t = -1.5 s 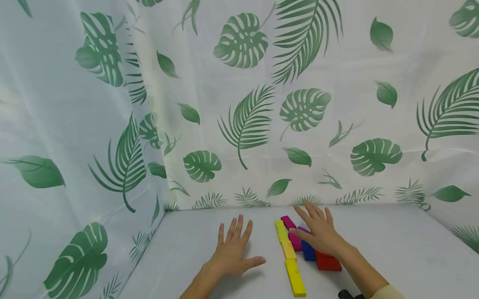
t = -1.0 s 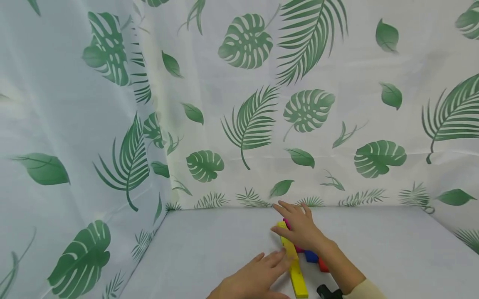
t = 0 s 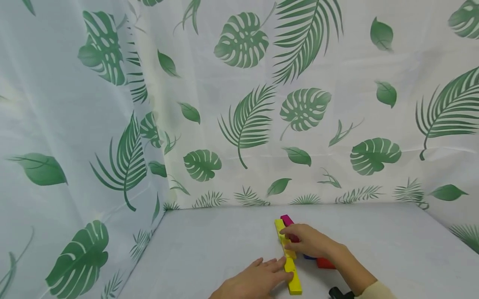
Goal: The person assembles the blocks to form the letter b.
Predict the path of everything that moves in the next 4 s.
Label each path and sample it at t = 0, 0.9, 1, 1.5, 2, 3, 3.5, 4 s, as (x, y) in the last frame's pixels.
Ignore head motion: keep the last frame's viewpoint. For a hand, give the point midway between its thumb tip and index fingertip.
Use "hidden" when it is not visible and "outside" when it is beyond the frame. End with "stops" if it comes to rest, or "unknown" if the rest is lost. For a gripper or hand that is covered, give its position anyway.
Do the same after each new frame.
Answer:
bright yellow block: (293, 277) (286, 280) (287, 281) (282, 280) (272, 279) (263, 280) stops
pale orange-yellow block: (289, 251) (288, 252) (288, 252) (288, 252) (287, 252) (277, 252) (272, 250) (264, 249)
left hand: (299, 292) (295, 290) (295, 289) (291, 290) (280, 287) (274, 285) stops
right hand: (290, 242) (291, 250) (292, 250) (291, 250) (290, 252) (281, 251) (278, 250) (269, 248)

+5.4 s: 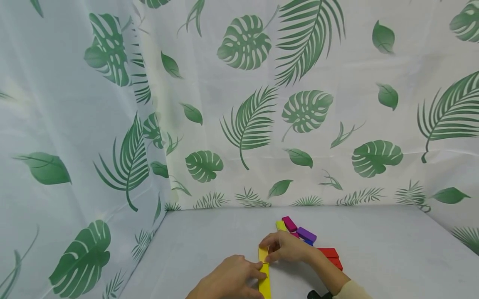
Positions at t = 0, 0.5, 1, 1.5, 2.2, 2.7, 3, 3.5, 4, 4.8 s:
right hand: (270, 252) (269, 253) (269, 254) (269, 253) (271, 239) (279, 227) (282, 229) (285, 233) stops

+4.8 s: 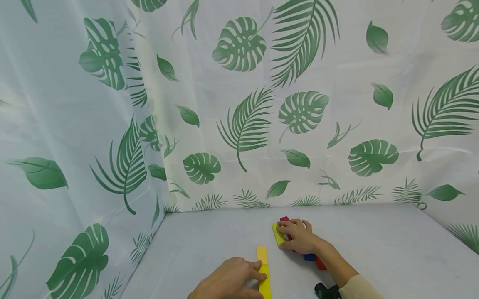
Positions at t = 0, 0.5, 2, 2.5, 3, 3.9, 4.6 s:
lemon yellow block: (278, 234) (277, 235) (264, 233) (263, 234) stops
right hand: (284, 237) (283, 238) (269, 234) (269, 233) (267, 234) (266, 235) (266, 238)

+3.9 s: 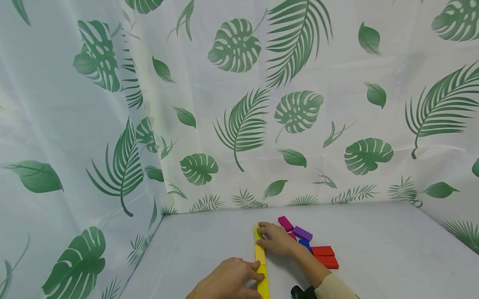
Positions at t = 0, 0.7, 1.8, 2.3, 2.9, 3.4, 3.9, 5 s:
magenta block: (292, 236) (292, 236) (292, 236) (292, 236) (292, 236) (291, 242) (285, 243) (274, 238)
right hand: (264, 235) (264, 238) (271, 230) (280, 231) (291, 237) (296, 241) (290, 242) (281, 239)

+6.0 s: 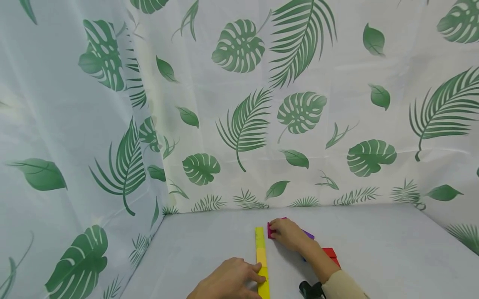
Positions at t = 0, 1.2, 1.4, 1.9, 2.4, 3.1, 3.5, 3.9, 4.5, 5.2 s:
magenta block: (270, 230) (266, 222) (265, 222) (264, 221) (262, 220) stops
right hand: (277, 233) (273, 223) (273, 222) (272, 221) (269, 221) (266, 221) (265, 221) (263, 223) stops

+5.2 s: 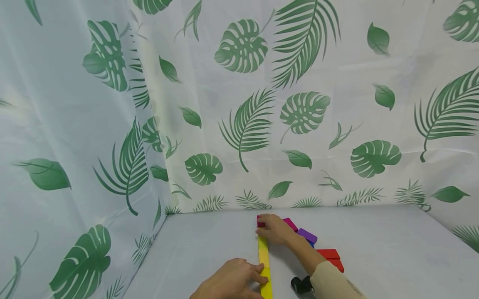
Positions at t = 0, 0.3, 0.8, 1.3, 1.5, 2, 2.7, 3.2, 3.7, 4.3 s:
magenta block: (290, 224) (290, 224) (290, 224) (290, 224) (290, 224) (290, 224) (289, 225) (288, 227) (284, 233) (282, 240)
right hand: (264, 226) (266, 228) (269, 231) (280, 226) (282, 225) (285, 224) (288, 225) (291, 228) (289, 232) (288, 241)

